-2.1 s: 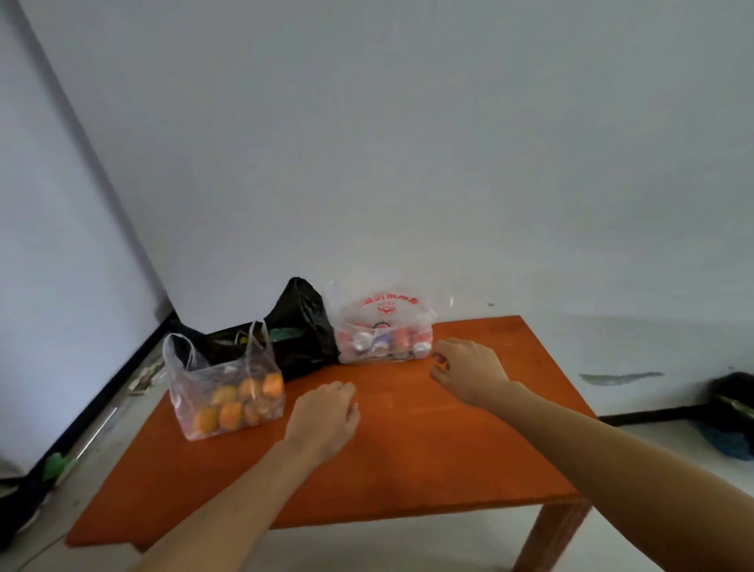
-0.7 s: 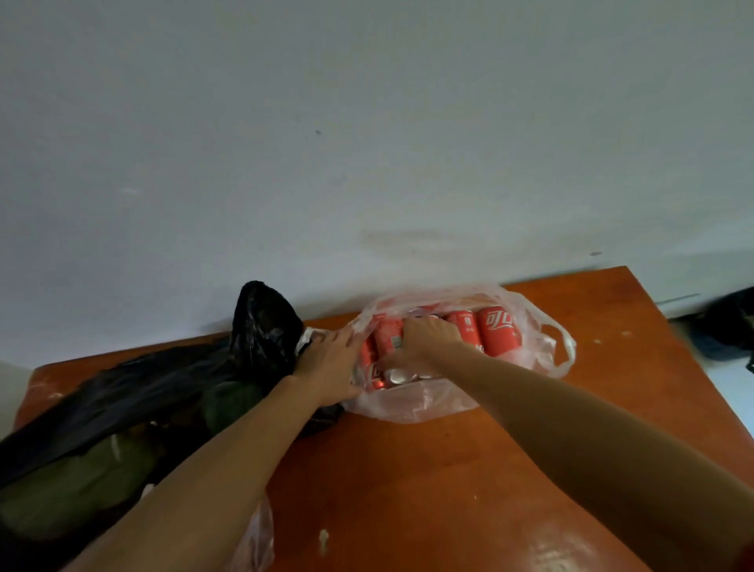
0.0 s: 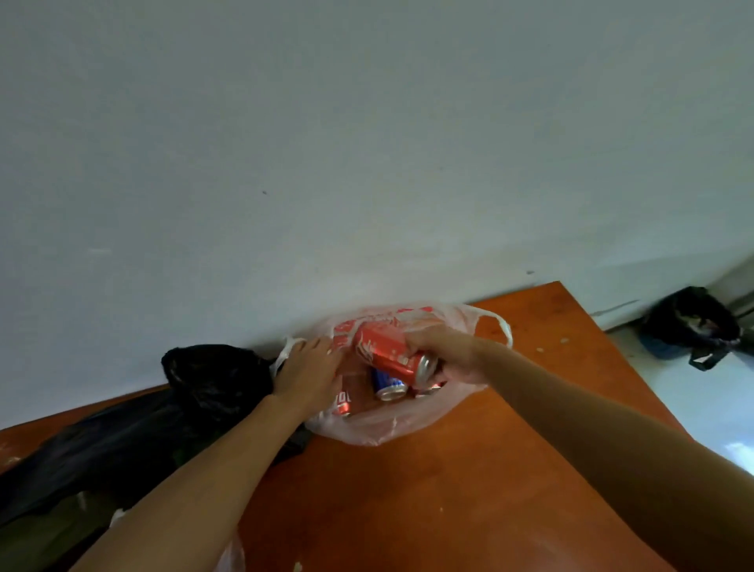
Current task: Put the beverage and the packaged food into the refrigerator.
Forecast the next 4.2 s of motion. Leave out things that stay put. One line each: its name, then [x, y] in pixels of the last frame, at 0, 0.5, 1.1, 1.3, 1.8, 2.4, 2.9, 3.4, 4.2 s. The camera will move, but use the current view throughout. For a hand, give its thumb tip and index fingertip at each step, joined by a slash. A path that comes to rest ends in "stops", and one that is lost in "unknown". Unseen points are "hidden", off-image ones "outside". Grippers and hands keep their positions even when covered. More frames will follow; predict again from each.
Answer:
red Coca-Cola can: [394, 354] [482, 315] [485, 352] [486, 352] [494, 360] [648, 396] outside hidden hidden
red Coca-Cola can: [423, 355] [431, 357] [424, 358] [422, 363] [412, 375] [490, 411] outside hidden hidden
translucent plastic bag with red print: [389, 377] [384, 380] [352, 394] [353, 397] [368, 383] [387, 329] stops
left hand: [340, 372]/[348, 344] [454, 390]/[454, 360] [460, 378]/[431, 326] [443, 391]/[433, 336] [445, 390]/[433, 371] [550, 466]/[521, 392] outside unknown
right hand: [395, 355]/[395, 345] [473, 342]/[497, 301] [482, 374]/[499, 342] [482, 376]/[495, 343] [491, 369]/[500, 362] [666, 428]/[678, 389] unknown

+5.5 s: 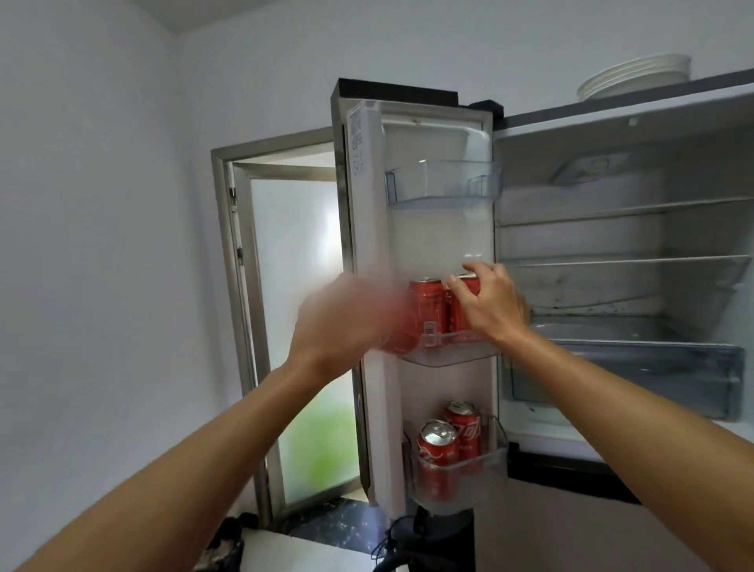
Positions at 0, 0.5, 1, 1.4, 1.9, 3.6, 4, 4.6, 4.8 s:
red Coca-Cola can: [386, 318] [447, 123] [451, 183] [442, 178] stops
left hand: [394, 309]/[373, 292] [449, 113]/[437, 82] [451, 144]/[435, 163] [413, 204]/[404, 195] outside unknown
right hand: [450, 274]/[463, 264] [474, 319]/[484, 311] [471, 327]/[473, 324] [458, 345]/[458, 323] outside/[164, 535] unknown

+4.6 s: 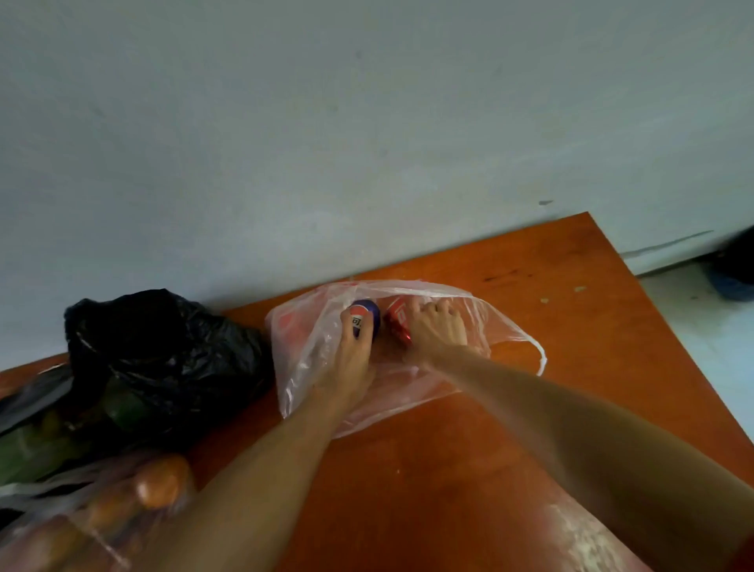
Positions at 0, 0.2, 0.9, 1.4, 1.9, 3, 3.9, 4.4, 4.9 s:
blue Pepsi can: [364, 320] [362, 347] [470, 499] hidden hidden hidden hidden hidden hidden
red Coca-Cola can: [402, 322] [400, 333] outside hidden hidden hidden hidden hidden hidden
translucent plastic bag with red print: [383, 351] [379, 358] [452, 407] stops
left hand: [368, 353]/[368, 307] [369, 368]/[365, 332] [503, 520]/[477, 434] unknown
right hand: [406, 362]/[416, 297] [392, 374]/[404, 299] outside unknown

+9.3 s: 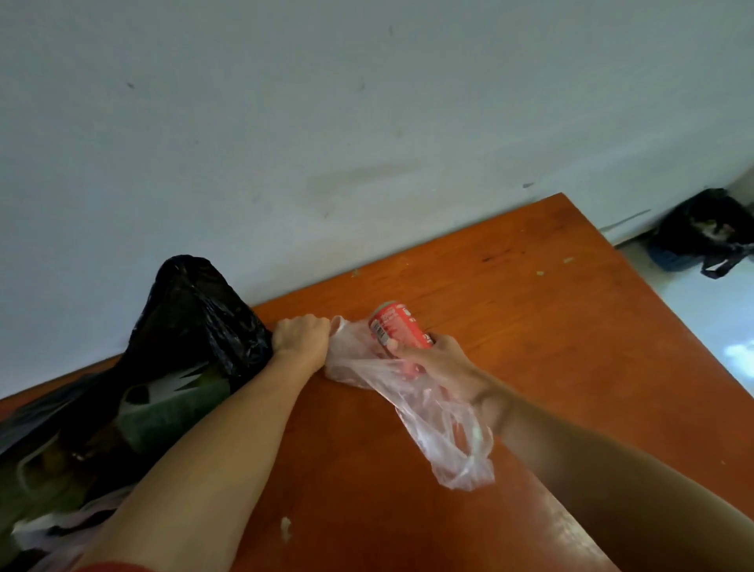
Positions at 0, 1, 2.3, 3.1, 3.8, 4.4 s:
red Coca-Cola can: [402, 335] outside hidden hidden hidden hidden
translucent plastic bag with red print: [412, 399] [403, 345] stops
left hand: [322, 322]/[319, 324] outside unknown
right hand: [386, 355]/[401, 343] outside unknown

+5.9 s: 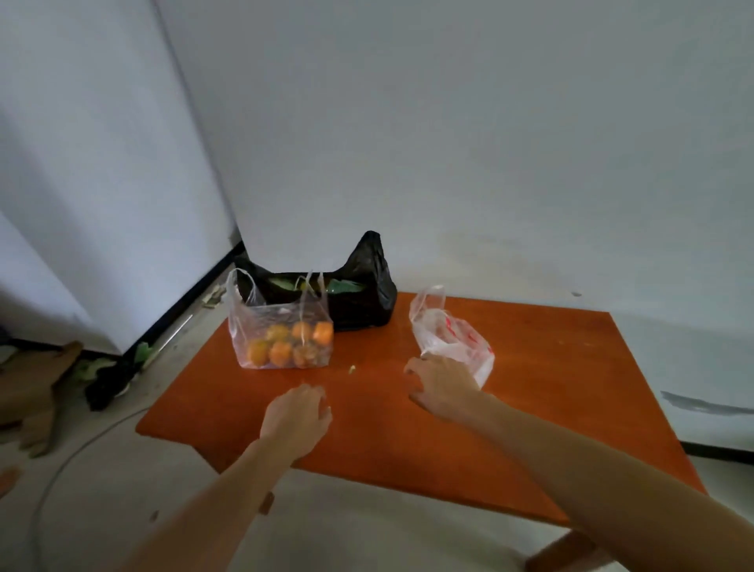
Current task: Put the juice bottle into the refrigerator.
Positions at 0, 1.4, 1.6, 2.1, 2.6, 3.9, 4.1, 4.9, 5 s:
black plastic bag: [330, 292] [316, 281] [315, 289] [312, 288] [310, 294] stops
yellow juice bottle with green label: [339, 287] [319, 265] [318, 269] [318, 242] [349, 236] [359, 264] [353, 272] [347, 261] [360, 281]
left hand: [329, 401]/[326, 398] [286, 270]/[286, 275] [288, 271]/[288, 278] [303, 268]/[306, 268] [353, 240]/[356, 249] [329, 258]/[335, 269] [332, 264]/[328, 280] [338, 236]/[351, 242] [353, 249]/[368, 256]
right hand: [407, 387]/[404, 369] [304, 292]/[310, 284] [308, 293]/[310, 286] [312, 278]/[322, 267] [356, 263]/[374, 241] [397, 276]/[406, 288] [396, 281]/[402, 300] [434, 287]/[430, 306] [457, 315]/[454, 338]

